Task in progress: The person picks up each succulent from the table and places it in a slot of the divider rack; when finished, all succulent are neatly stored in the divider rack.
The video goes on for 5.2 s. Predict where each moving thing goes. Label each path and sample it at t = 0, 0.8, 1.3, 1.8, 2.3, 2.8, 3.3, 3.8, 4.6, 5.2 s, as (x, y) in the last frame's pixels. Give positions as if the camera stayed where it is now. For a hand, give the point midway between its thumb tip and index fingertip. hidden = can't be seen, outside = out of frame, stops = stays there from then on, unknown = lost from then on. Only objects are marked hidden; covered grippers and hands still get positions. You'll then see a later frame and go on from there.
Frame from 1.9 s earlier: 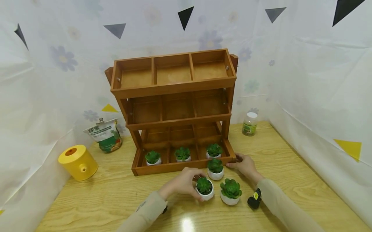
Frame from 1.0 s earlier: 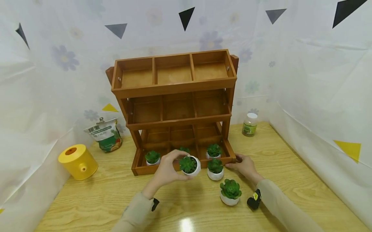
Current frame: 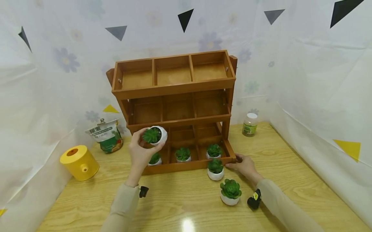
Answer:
small succulent in white pot: (155, 135) (144, 124) (143, 118) (143, 115) (145, 115) stops
left hand: (157, 137) (146, 122) (146, 117) (144, 113) (146, 115) (147, 114) (148, 115) (147, 115) (147, 114) (144, 114)

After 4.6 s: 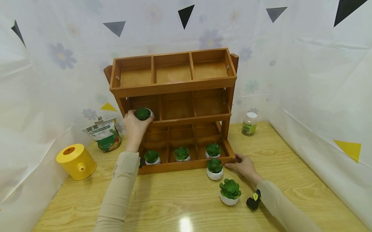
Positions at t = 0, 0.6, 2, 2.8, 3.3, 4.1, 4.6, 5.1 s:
left hand: (146, 113) (143, 113) (217, 175) (231, 191) (231, 193) (232, 193) (233, 196) (230, 197)

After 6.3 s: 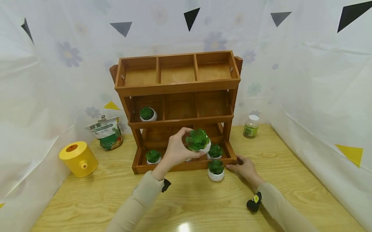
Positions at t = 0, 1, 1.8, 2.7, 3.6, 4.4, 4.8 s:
large leafy succulent in white pot: (198, 141) (179, 115) (179, 111) (180, 109) stops
left hand: (201, 143) (182, 115) (183, 111) stops

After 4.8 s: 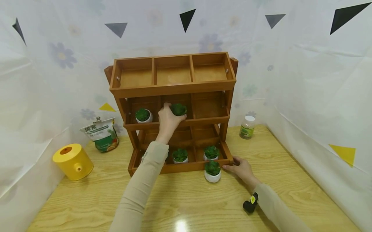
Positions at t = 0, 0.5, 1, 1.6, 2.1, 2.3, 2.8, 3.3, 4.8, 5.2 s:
dark green succulent in white pot: (213, 171) (213, 171) (213, 171) (213, 171) (213, 171) (213, 170) (216, 172) (216, 172) (214, 150) (212, 139)
left hand: (181, 110) (179, 111) (204, 136) (217, 167) (215, 168) (214, 169) (217, 170) (218, 170) (216, 150) (214, 140)

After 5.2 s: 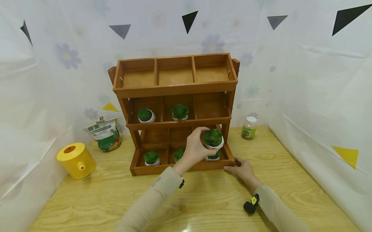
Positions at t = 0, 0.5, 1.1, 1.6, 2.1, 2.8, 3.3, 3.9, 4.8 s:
dark green succulent in white pot: (213, 139) (214, 124) (212, 116) (215, 109) stops
left hand: (215, 140) (216, 126) (214, 116) (217, 109) stops

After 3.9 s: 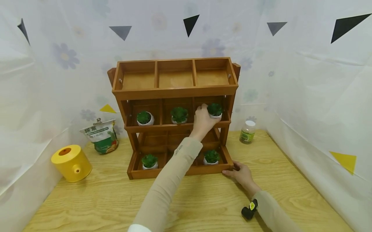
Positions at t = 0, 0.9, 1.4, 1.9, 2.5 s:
left hand: (216, 112) (215, 112) (215, 112) (214, 113) (210, 136)

